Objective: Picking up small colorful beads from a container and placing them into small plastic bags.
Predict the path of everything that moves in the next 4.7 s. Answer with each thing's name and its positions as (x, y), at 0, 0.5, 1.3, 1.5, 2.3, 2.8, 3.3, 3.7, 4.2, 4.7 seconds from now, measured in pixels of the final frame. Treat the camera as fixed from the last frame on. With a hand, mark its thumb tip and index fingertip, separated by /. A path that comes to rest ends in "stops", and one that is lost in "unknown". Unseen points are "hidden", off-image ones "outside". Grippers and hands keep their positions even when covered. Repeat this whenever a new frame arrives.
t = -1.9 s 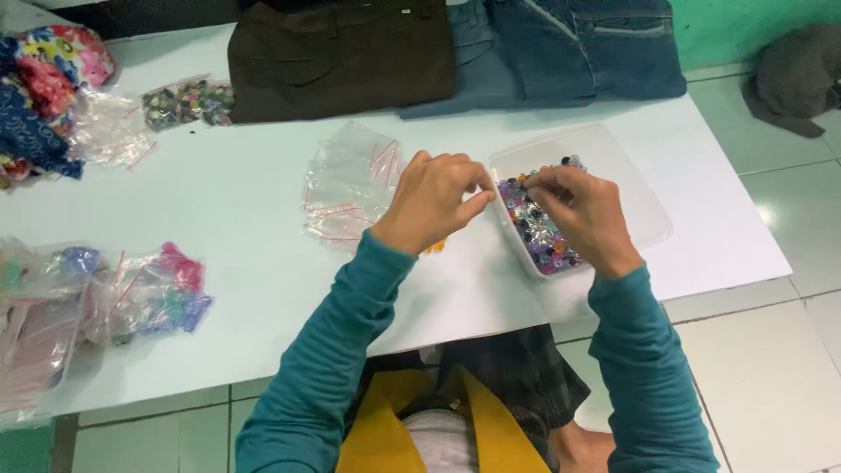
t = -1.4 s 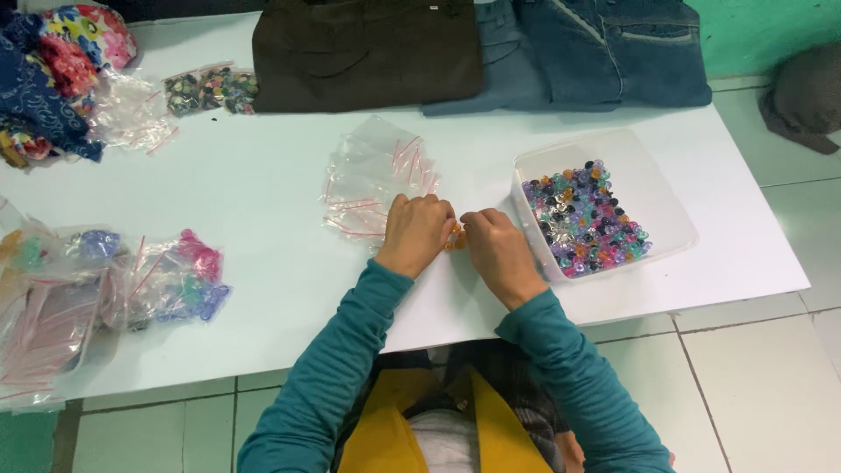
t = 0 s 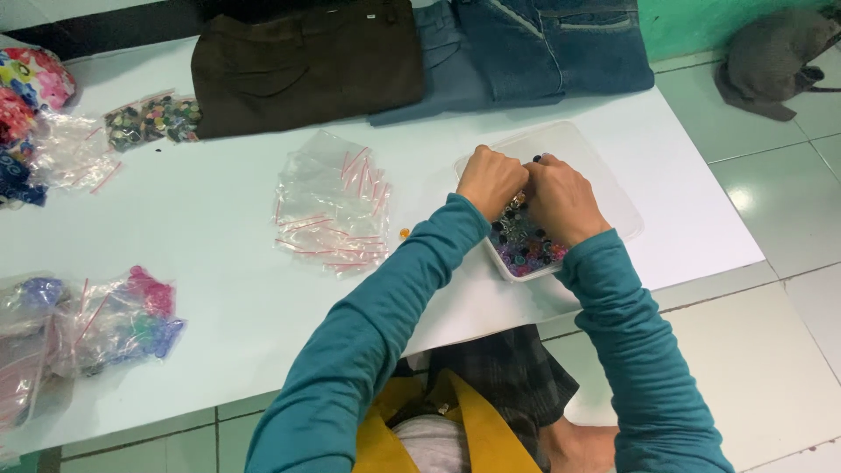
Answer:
small clear zip bag: hidden hidden hidden hidden hidden hidden hidden hidden (346, 182) (366, 203)
orange bead: hidden hidden hidden hidden hidden (435, 280) (410, 260) hidden hidden hidden
orange bead: hidden hidden hidden hidden hidden (416, 276) (396, 263) hidden hidden hidden
left hand: (502, 174)/(503, 186) (423, 230)/(425, 220) (443, 229)/(447, 223) (486, 194)/(489, 195) (496, 166)/(499, 172) (401, 277)/(405, 271) (378, 276)/(382, 266) (336, 184)/(334, 170) (337, 191)/(317, 159) (378, 194)/(368, 198)
right hand: (539, 194)/(530, 194) (465, 236)/(457, 220) (472, 248)/(461, 242) (522, 195)/(516, 189) (535, 189)/(528, 191) (442, 287)/(435, 274) (420, 275)/(415, 263) (371, 174)/(357, 162) (363, 170)/(359, 172) (393, 206)/(393, 194)

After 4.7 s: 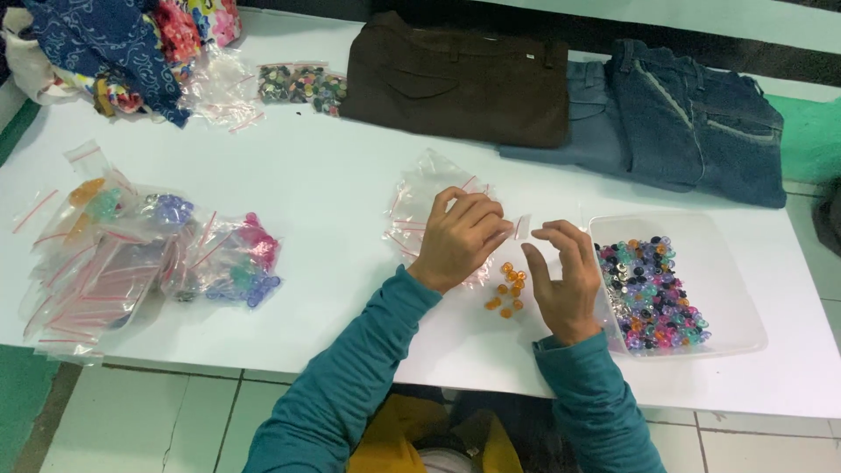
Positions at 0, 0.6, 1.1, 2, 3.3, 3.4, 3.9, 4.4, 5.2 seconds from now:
small clear zip bag: (499, 230) (509, 244) (500, 247) (495, 246) (483, 231) (483, 231) (487, 240) (497, 258) (484, 234)
left hand: (514, 226)/(503, 226) (515, 247)/(515, 236) (525, 273)/(527, 223) (510, 271)/(518, 220) (499, 256)/(502, 206) (499, 257)/(502, 207) (500, 265)/(507, 215) (513, 283)/(522, 237) (499, 258)/(504, 209)
right hand: (528, 243)/(536, 233) (515, 257)/(522, 256) (524, 256)/(519, 245) (529, 247)/(530, 234) (510, 284)/(504, 278) (507, 287)/(504, 279) (512, 284)/(508, 278) (523, 258)/(521, 248) (500, 295)/(493, 286)

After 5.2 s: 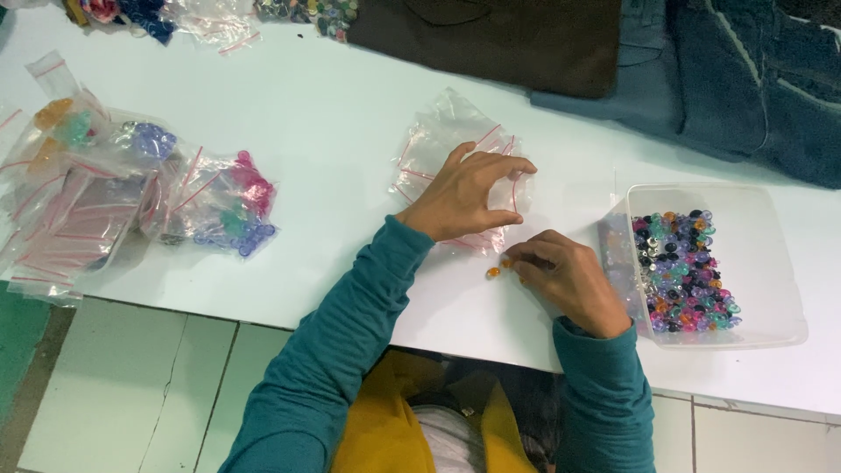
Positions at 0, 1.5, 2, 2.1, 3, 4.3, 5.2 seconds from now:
small clear zip bag: (506, 194) (507, 204) (518, 222) (517, 221) (515, 217) (526, 221) (526, 230)
left hand: (520, 224)/(532, 167) (516, 231)/(533, 179) (529, 250)/(549, 203) (528, 249)/(546, 200) (522, 246)/(542, 197) (540, 254)/(558, 198) (555, 215)/(575, 186)
right hand: (516, 264)/(509, 253) (530, 258)/(528, 245) (556, 230)/(558, 213) (564, 225)/(562, 209) (551, 227)/(549, 222) (560, 227)/(567, 210) (551, 229)/(557, 225)

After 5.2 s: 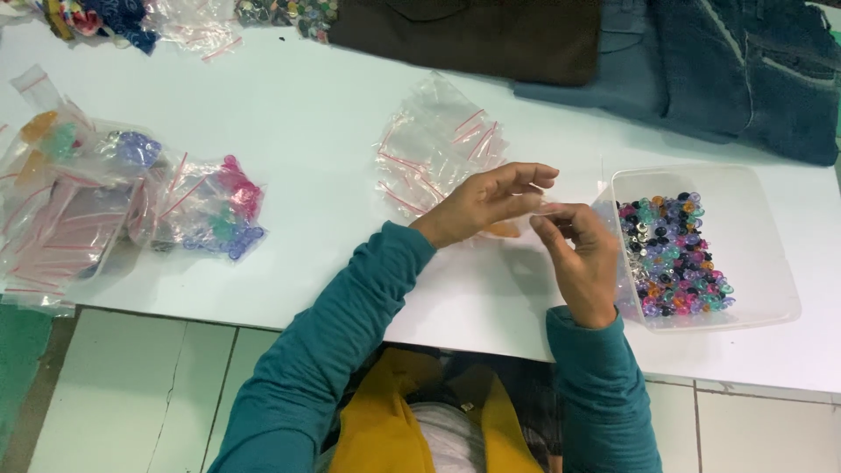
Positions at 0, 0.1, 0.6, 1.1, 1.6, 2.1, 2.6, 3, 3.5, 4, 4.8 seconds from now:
small clear zip bag: (510, 219) (523, 211) (543, 199) (544, 211) (540, 211) (530, 217) (524, 219) (524, 219) (437, 217) (247, 228) (286, 206)
left hand: (535, 202)/(555, 173) (535, 223)/(548, 175) (528, 219)/(539, 183) (533, 217)/(522, 214) (537, 207)/(530, 197) (534, 206)/(524, 203) (533, 209)/(528, 199) (533, 206)/(531, 198) (447, 204)/(447, 199) (256, 260)/(248, 252) (330, 232)/(306, 191)
right hand: (535, 218)/(541, 213) (544, 213)/(549, 208) (534, 211)/(539, 214) (547, 205)/(547, 210) (565, 199)/(546, 203) (548, 203)/(542, 204) (547, 203)/(544, 195) (547, 203)/(540, 202) (476, 196)/(471, 196) (213, 193)/(222, 188) (396, 277)/(384, 257)

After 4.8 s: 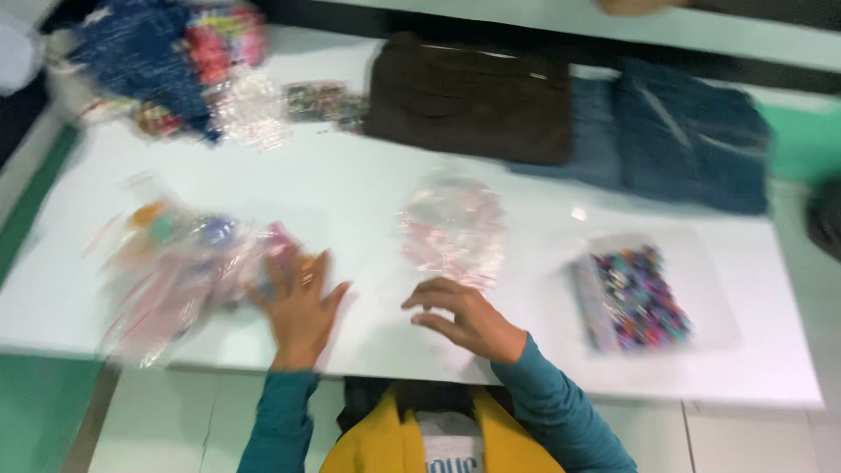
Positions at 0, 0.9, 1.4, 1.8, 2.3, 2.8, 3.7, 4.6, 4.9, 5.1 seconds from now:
small clear zip bag: (307, 269) (272, 271) stops
orange bead: hidden hidden hidden hidden (601, 262) (491, 247) (485, 252) stops
orange bead: hidden hidden hidden hidden (626, 275) (498, 245) (491, 248) stops
orange bead: hidden hidden hidden hidden hidden hidden hidden (602, 250) (494, 252) (483, 264)
orange bead: hidden hidden hidden hidden hidden hidden hidden (621, 265) (517, 277) (494, 266)
left hand: (347, 286)/(324, 255) (597, 313)/(608, 281) (590, 271)/(590, 272) (594, 271)/(596, 279) (596, 267)/(596, 255) (489, 253)/(488, 246) (601, 278)/(599, 290) (599, 255)/(593, 249) (488, 257)/(485, 254) (476, 267)/(474, 265)
right hand: (413, 319)/(402, 306) (658, 299)/(644, 289) (651, 294)/(631, 286) (629, 302)/(629, 301) (631, 274)/(626, 265) (503, 251)/(500, 245) (629, 296)/(620, 292) (626, 265)/(628, 265) (522, 282)/(523, 276) (503, 270)/(504, 267)

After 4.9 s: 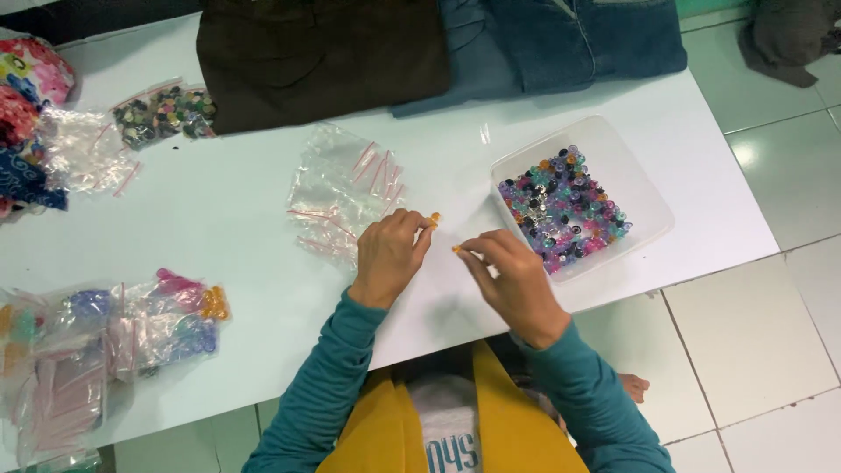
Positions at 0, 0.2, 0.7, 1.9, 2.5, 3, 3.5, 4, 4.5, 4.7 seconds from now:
orange bead: (456, 248) (440, 237) hidden hidden (442, 236) (442, 236) (442, 236) (442, 236) hidden hidden
orange bead: hidden hidden hidden (537, 209) (441, 242) (440, 244) (439, 245) (438, 247) hidden hidden
left hand: (427, 231)/(423, 229) (422, 243)/(420, 241) (497, 213)/(502, 207) (520, 179)/(523, 178) (428, 247)/(423, 242) (531, 189)/(544, 181) (535, 193)/(545, 187) (565, 195)/(564, 203) (542, 195)/(545, 190) (534, 208)/(536, 201)
right hand: (461, 254)/(460, 247) (447, 240)/(448, 236) (533, 221)/(528, 215) (547, 212)/(548, 206) (450, 248)/(448, 239) (599, 200)/(584, 185) (614, 205)/(597, 195) (591, 220)/(587, 215) (561, 217)/(560, 211) (564, 218)/(558, 207)

